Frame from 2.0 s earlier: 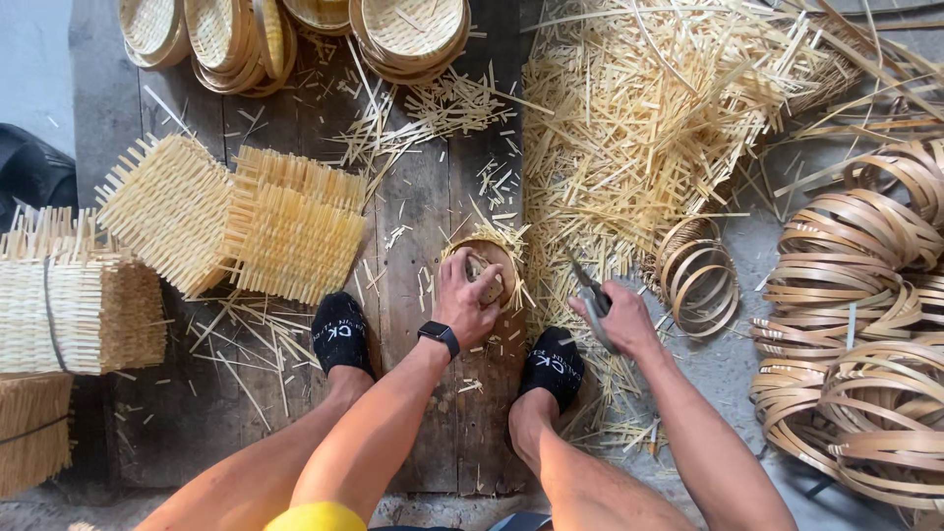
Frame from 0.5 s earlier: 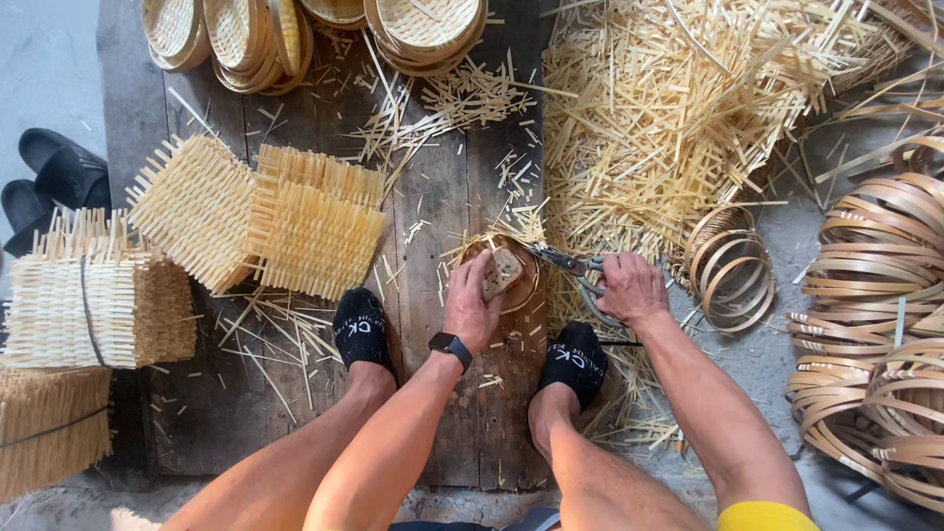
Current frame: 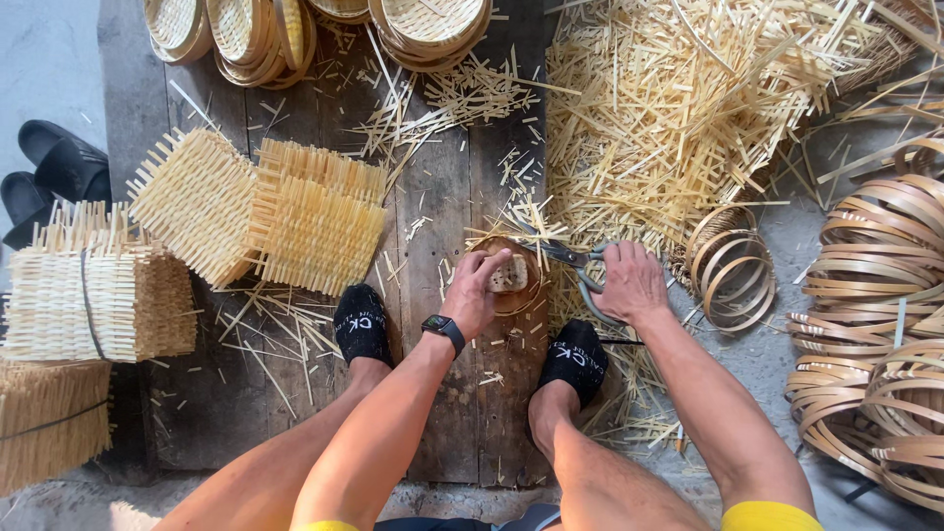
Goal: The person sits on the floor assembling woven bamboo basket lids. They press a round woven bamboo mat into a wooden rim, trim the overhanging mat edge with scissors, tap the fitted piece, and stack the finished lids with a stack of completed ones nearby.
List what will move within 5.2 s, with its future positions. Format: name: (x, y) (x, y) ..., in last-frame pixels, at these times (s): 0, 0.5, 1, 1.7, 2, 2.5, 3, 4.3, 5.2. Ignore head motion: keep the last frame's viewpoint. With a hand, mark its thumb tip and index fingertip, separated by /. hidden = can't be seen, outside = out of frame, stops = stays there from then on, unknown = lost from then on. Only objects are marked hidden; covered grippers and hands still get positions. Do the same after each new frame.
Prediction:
large metal scissors: (575, 261) (563, 275) (565, 271) (571, 271) (570, 270) (578, 265) (576, 269) (630, 238) (630, 238)
round wooden mold with block handle: (506, 276) (499, 280) (501, 275) (502, 282) (501, 281) (502, 284) (507, 285) (518, 302) (506, 281)
round woven bamboo lid: (504, 270) (499, 274) (501, 272) (502, 277) (501, 278) (500, 280) (507, 282) (519, 300) (503, 283)
left hand: (483, 294)/(507, 252) (525, 304)/(514, 256) (510, 310)/(527, 270) (504, 307)/(505, 258) (493, 308)/(517, 266) (497, 322)/(523, 286) (516, 315)/(520, 275) (505, 264)/(504, 260) (473, 288)/(476, 286)
right hand: (588, 287)/(615, 263) (574, 292)/(603, 278) (583, 288)/(599, 272) (594, 284)/(607, 270) (595, 280)/(607, 271) (605, 277)/(617, 275) (585, 294)/(616, 275) (546, 283)/(549, 282) (535, 292)/(539, 297)

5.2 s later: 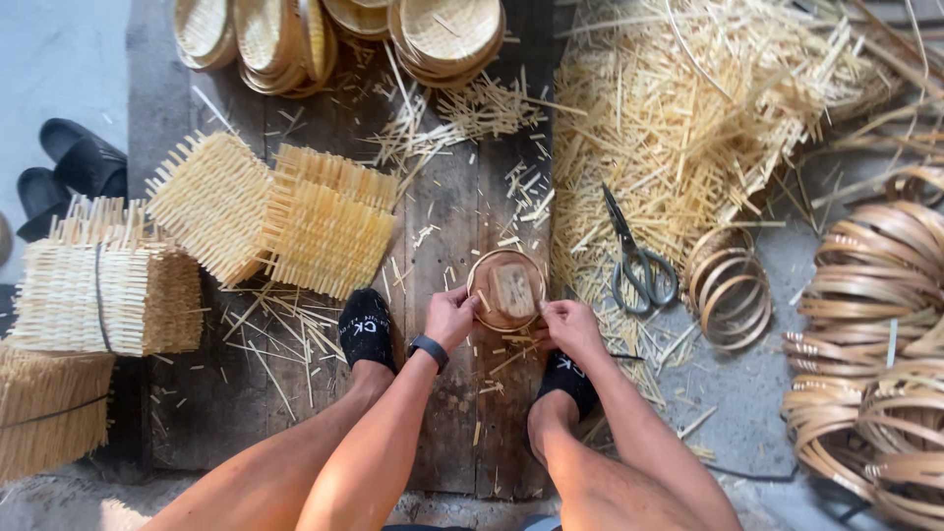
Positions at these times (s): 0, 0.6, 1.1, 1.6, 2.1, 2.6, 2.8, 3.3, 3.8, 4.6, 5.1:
round wooden mold with block handle: (509, 289) (517, 286) (546, 292) (527, 288) (491, 285) (492, 284) (493, 285) hidden hidden hidden hidden
round woven bamboo lid: (506, 291) (505, 274) (451, 251) hidden hidden hidden hidden hidden hidden hidden hidden
woven bamboo mat formed into a lid: (332, 240) (332, 240) (332, 240) (332, 240) (332, 240) (327, 209) (406, 211) (505, 285) stops
left hand: (476, 294)/(479, 293) (496, 260)/(503, 258) (429, 218)/(430, 229) (452, 190)/(456, 222) (441, 255)/(426, 243) (298, 251)/(299, 253) (350, 242)/(352, 247) (465, 279)/(460, 268) (469, 285)/(454, 264) (526, 246)/(538, 249) (524, 259)/(531, 290)
right hand: (537, 300)/(540, 305) (509, 301)/(511, 299) (563, 303)/(543, 303) (543, 303)/(527, 295) (516, 288)/(514, 283) (517, 291)/(517, 293) (537, 276)/(536, 275) (537, 284)/(542, 276) (547, 283)/(557, 271) (599, 342)/(593, 334) (553, 299)/(555, 289)

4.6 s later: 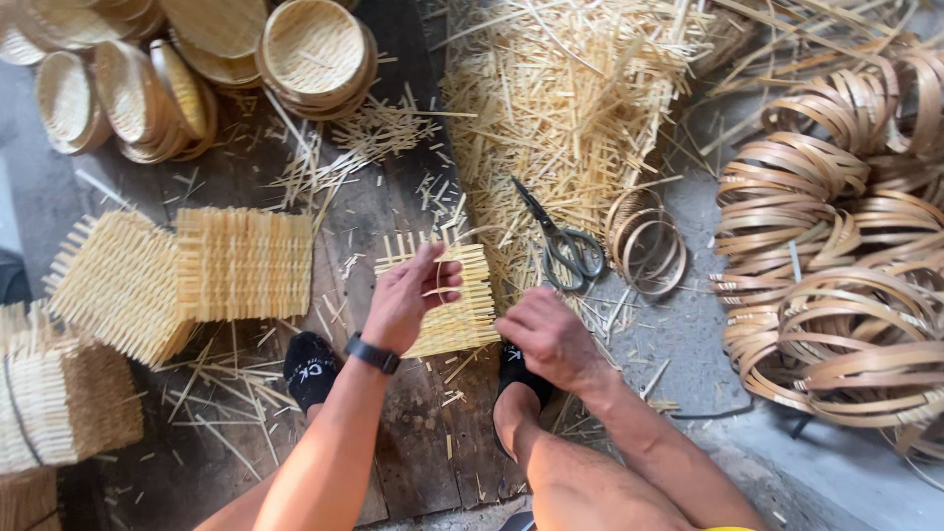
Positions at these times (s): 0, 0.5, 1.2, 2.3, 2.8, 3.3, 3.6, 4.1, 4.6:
bamboo rim ring: hidden (476, 362) (439, 299) (430, 336) (424, 310) (431, 317) (427, 319) (422, 315) (415, 304)
left hand: (424, 257)/(439, 256) (422, 269)/(436, 297) (385, 256)/(412, 273) (374, 300)/(371, 300) (383, 306)/(377, 297) (391, 315)/(381, 309) (388, 320)/(377, 314) (383, 321)/(375, 316) (380, 306)/(373, 292)
right hand: (511, 331)/(503, 325) (451, 302)/(450, 292) (484, 260)/(471, 257) (480, 309)/(478, 305) (457, 296)/(461, 286) (464, 304)/(469, 295) (462, 300)/(466, 294) (456, 299)/(461, 291) (447, 298)/(454, 305)

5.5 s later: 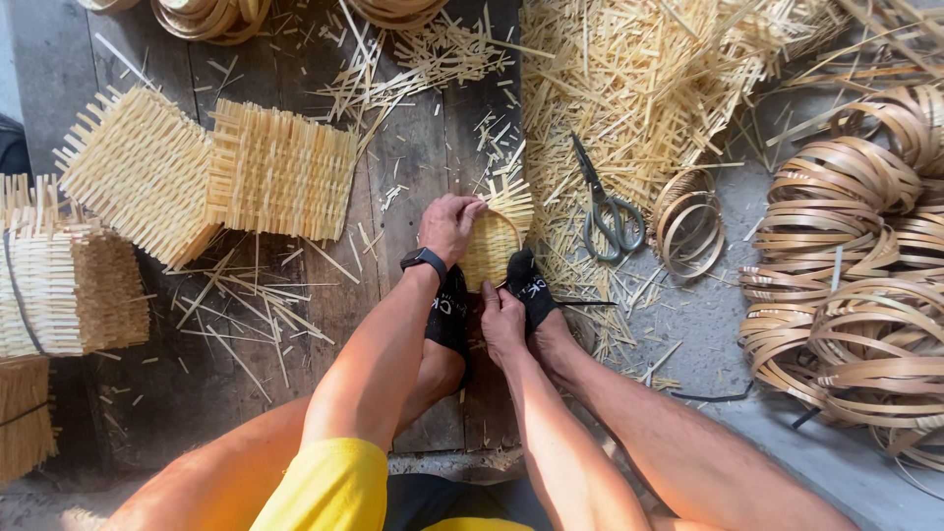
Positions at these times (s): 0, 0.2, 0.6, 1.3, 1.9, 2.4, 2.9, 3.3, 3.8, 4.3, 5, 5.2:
large metal scissors: (605, 205) (605, 205) (605, 205) (611, 212) (602, 232) (556, 248) (551, 234) stops
round wooden mold with block handle: hidden hidden hidden (492, 255) (505, 221) (499, 232) (497, 234) (488, 232) (496, 235) (497, 242) (492, 237) (488, 235)
woven bamboo mat formed into a lid: (491, 243) (492, 243) (482, 240) (488, 252) (498, 224) (493, 235) (491, 237) (481, 234) (488, 236) (490, 242) (485, 238) (481, 236)
left hand: (482, 202)/(479, 200) (483, 201)/(476, 203) (485, 179)/(477, 192) (493, 302)/(496, 298) (517, 250)/(512, 205) (512, 261)/(485, 206) (505, 264)/(498, 205) (505, 257)/(478, 205) (499, 265)/(501, 213) (482, 263)/(513, 229) (494, 271)/(505, 226) (505, 264)/(503, 218)
right hand: (484, 281)/(476, 294) (511, 258)/(512, 278) (505, 205)/(515, 226) (649, 253)/(660, 241) (606, 258)/(607, 241) (570, 269)/(600, 248) (576, 245)/(599, 237) (573, 248)/(598, 230) (565, 245)/(592, 230) (575, 246)/(591, 225) stops

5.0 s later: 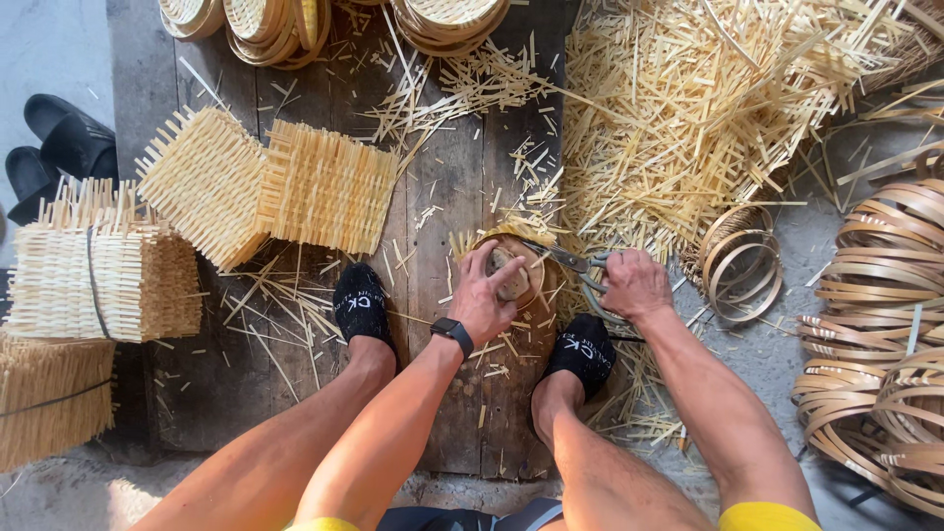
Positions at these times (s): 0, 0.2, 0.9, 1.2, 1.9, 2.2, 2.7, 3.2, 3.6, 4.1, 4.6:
large metal scissors: (578, 265) (581, 265) (583, 263) (581, 261) (591, 260) (580, 262) (631, 245) (643, 246) stops
round wooden mold with block handle: (509, 271) (505, 269) (512, 260) (514, 264) (514, 263) (513, 266) (517, 267) (527, 292) (527, 301) (513, 281) (508, 283)
woven bamboo mat formed into a lid: (509, 267) (505, 264) (512, 256) (514, 263) (514, 262) (513, 265) (517, 266) (526, 287) (526, 301) (513, 286) (507, 285)
left hand: (508, 306)/(523, 262) (521, 299)/(521, 253) (511, 288)/(509, 236) (503, 288)/(524, 241) (509, 299)/(534, 262) (522, 299)/(545, 271) (527, 303)/(529, 257) (518, 256)/(517, 248) (517, 263)/(513, 258) (483, 284)/(490, 287) (480, 284)/(488, 281)
right hand: (609, 276)/(616, 268) (602, 278)/(621, 270) (605, 276)/(618, 268) (597, 283)/(618, 266) (626, 273)/(632, 272) (600, 283)/(619, 270) (625, 274)/(662, 267) (553, 279)/(555, 269) (555, 284)/(558, 285) (552, 296)/(548, 301) (546, 295)/(542, 292)

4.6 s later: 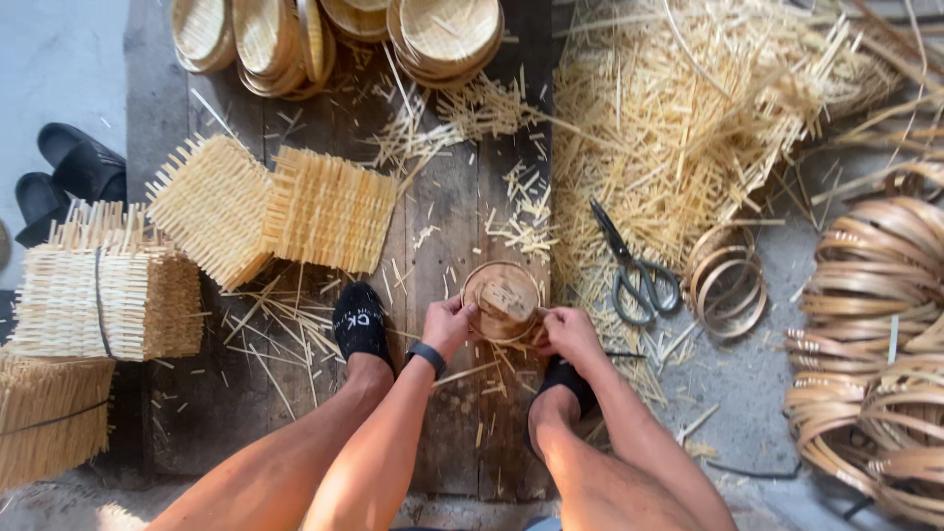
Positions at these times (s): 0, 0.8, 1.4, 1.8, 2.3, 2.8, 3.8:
round wooden mold with block handle: (503, 299) (531, 294) (569, 299) (554, 298) (490, 279) (480, 276) (481, 277)
woven bamboo mat formed into a lid: (501, 301) (495, 277) (479, 245) hidden hidden hidden hidden
square woven bamboo mat: (330, 209) (330, 209) (330, 209) (330, 209) (330, 209) (332, 184) (347, 200)
left hand: (476, 300)/(483, 298) (475, 233)/(483, 242) (456, 224)/(454, 224) (471, 154)/(471, 155) (393, 240)/(365, 245) (327, 219)/(323, 231) (303, 198)/(295, 198)
right hand: (539, 310)/(535, 307) (529, 309)/(537, 308) (586, 298)/(573, 301) (571, 295)/(555, 293) (521, 285)/(514, 285) (514, 296)/(510, 304) (521, 299)/(514, 312)

